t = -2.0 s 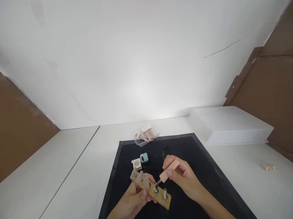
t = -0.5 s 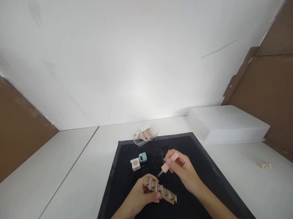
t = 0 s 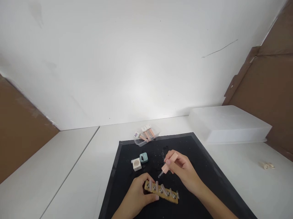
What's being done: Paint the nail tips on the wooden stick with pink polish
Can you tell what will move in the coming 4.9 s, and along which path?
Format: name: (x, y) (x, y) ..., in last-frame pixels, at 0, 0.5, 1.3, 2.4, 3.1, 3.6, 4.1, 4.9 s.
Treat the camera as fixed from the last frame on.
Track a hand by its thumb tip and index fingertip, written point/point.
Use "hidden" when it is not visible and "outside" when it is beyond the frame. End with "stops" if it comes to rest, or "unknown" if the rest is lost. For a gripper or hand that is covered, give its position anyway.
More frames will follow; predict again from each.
wooden stick with nail tips: (161, 192) (158, 194) (154, 192) stops
pink-handled polish brush: (168, 164) (168, 163) (166, 165) (154, 174) (153, 179) (154, 178) (152, 180) (152, 184)
square white polish bottle: (136, 164) (136, 164) (136, 164) (131, 160) (134, 161) (133, 160) (135, 162) (135, 171)
left hand: (161, 199)/(154, 187) (151, 202)/(153, 188) (135, 170)/(134, 158) (127, 160)/(135, 158) (130, 163)/(137, 161) (129, 162)/(137, 160) (131, 164)/(137, 161) (131, 177)/(135, 165)
right hand: (166, 159)/(169, 169) (165, 158)/(168, 166) (162, 160)/(167, 170) (157, 179)/(147, 174) (156, 187)/(145, 171) (158, 185)/(146, 170) (158, 185)/(144, 172) (154, 189)/(143, 175)

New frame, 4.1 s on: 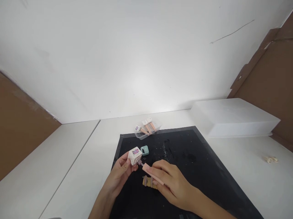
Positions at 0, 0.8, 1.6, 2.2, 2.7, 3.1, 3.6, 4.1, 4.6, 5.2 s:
pink-handled polish brush: (152, 173) (152, 177) (156, 165) (153, 168) (151, 172) (155, 170) (155, 169) (153, 168) stops
square white polish bottle: (135, 156) (135, 165) (130, 156) (132, 159) stops
left hand: (131, 157)/(137, 154) (130, 170)/(134, 158) (125, 159)/(133, 152) (129, 163)/(133, 151) (129, 163)/(137, 155) (130, 160)/(135, 154) (129, 159)/(136, 152) (128, 160)/(136, 151) (129, 158)/(136, 151) (131, 162)/(133, 159)
right hand: (158, 178)/(144, 166) (155, 182)/(143, 169) (160, 165)/(149, 161) (155, 170)/(147, 163) (157, 177)/(148, 168) (159, 172)/(150, 165) (160, 172)/(151, 163) (159, 172)/(147, 164) (159, 174)/(147, 163) (157, 173)/(147, 163)

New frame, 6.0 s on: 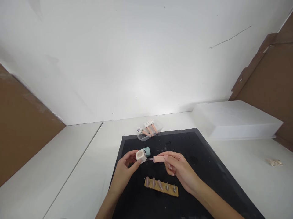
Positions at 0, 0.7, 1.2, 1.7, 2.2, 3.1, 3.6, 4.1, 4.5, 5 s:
wooden stick with nail tips: (161, 187) (161, 187) (161, 187) (161, 186) (163, 187) (146, 161) (135, 173) (133, 172) (137, 174) (141, 176)
pink-handled polish brush: (160, 159) (161, 159) (163, 161) (172, 154) (171, 149) (163, 146) (156, 155) (172, 148) (168, 160) (167, 162)
left hand: (140, 159)/(139, 152) (141, 166)/(143, 154) (138, 167)/(142, 153) (144, 189)/(152, 166) (147, 191)/(155, 173) (137, 163)/(137, 152) (150, 175)/(152, 167) (150, 173)/(149, 167) (153, 178)/(152, 168) (157, 184)/(156, 172)
right hand: (163, 153)/(157, 158) (164, 155)/(158, 157) (166, 161)/(165, 162) (174, 149)/(171, 151) (174, 143)/(171, 145) (164, 151)/(164, 148) (156, 163)/(156, 159) (177, 144)/(171, 143) (171, 151)/(168, 156) (167, 154)/(166, 159)

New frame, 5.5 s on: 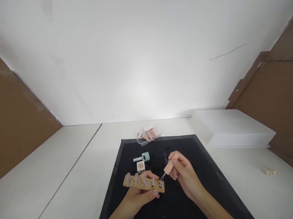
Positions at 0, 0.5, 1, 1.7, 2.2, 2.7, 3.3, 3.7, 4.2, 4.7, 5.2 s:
pink-handled polish brush: (170, 165) (169, 167) (171, 171) (170, 172) (169, 165) (168, 167) (169, 170) (170, 170) (172, 173) (175, 165) (173, 176)
left hand: (159, 192)/(157, 180) (158, 192)/(157, 181) (161, 194)/(159, 183) (161, 194)/(160, 183) (159, 191)/(158, 181) (157, 190)/(156, 180) (156, 188)/(155, 179) (155, 189)/(155, 179) (155, 190)/(154, 180) (156, 186)/(155, 178) (153, 181)/(151, 174)
right hand: (173, 156)/(169, 162) (172, 158)/(167, 162) (171, 164)/(170, 170) (168, 166)/(171, 175) (172, 155)/(166, 161) (166, 163)/(167, 165) (168, 171)/(167, 171) (170, 171)/(168, 173) (168, 172)/(166, 173) (177, 164)/(173, 171) (167, 177)/(166, 178)

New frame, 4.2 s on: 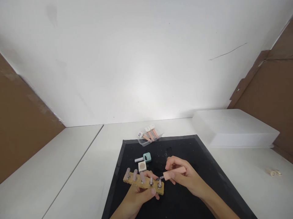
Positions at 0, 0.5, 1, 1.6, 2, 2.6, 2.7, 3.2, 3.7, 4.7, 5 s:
pink-handled polish brush: (173, 173) (176, 165) (174, 175) (177, 177) (176, 178) (179, 187) (175, 184) (179, 186) (175, 178) (176, 180) (176, 175)
left hand: (156, 189)/(156, 180) (158, 186)/(156, 178) (155, 181)/(153, 174) (155, 182)/(153, 176) (157, 183)/(155, 177) (157, 184)/(155, 176) (157, 184)/(156, 176) (157, 185)/(155, 178) (156, 185)/(154, 177) stops
right hand: (169, 172)/(167, 173) (178, 164)/(174, 171) (169, 176)/(167, 177) (171, 179)/(167, 176) (172, 180)/(166, 180) (173, 186)/(167, 185) (172, 186)/(166, 183) (175, 184)/(169, 187) (175, 183)/(166, 183) (179, 182)/(171, 183) (179, 180)/(170, 179)

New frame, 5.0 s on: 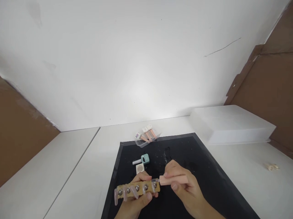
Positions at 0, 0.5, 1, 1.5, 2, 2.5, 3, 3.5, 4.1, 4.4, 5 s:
wooden stick with nail tips: (137, 189) (138, 188) (145, 191) (146, 193) (147, 193) (147, 195) (148, 196) (149, 196) (147, 196) (146, 195) (140, 187)
pink-handled polish brush: (172, 180) (177, 184) (175, 181) (175, 177) (175, 179) (173, 183) (173, 186) (173, 187) (173, 181) (175, 184) (169, 175)
left hand: (152, 193)/(150, 181) (151, 193)/(151, 180) (151, 198)/(156, 196) (152, 205)/(158, 200) (153, 204)/(158, 199) (159, 207)/(162, 199) (163, 210)/(164, 200) (163, 210)/(164, 200) (162, 209)/(163, 198) (160, 208)/(162, 197) (153, 193)/(155, 185)
right hand: (175, 186)/(166, 185) (181, 181)/(170, 187) (174, 174)/(172, 189) (171, 169)/(171, 187) (171, 171)/(170, 189) (166, 172)/(169, 188) (164, 176)/(171, 198) (162, 178)/(170, 198) (165, 171)/(171, 190) (168, 173)/(170, 187) (166, 167)/(162, 174)

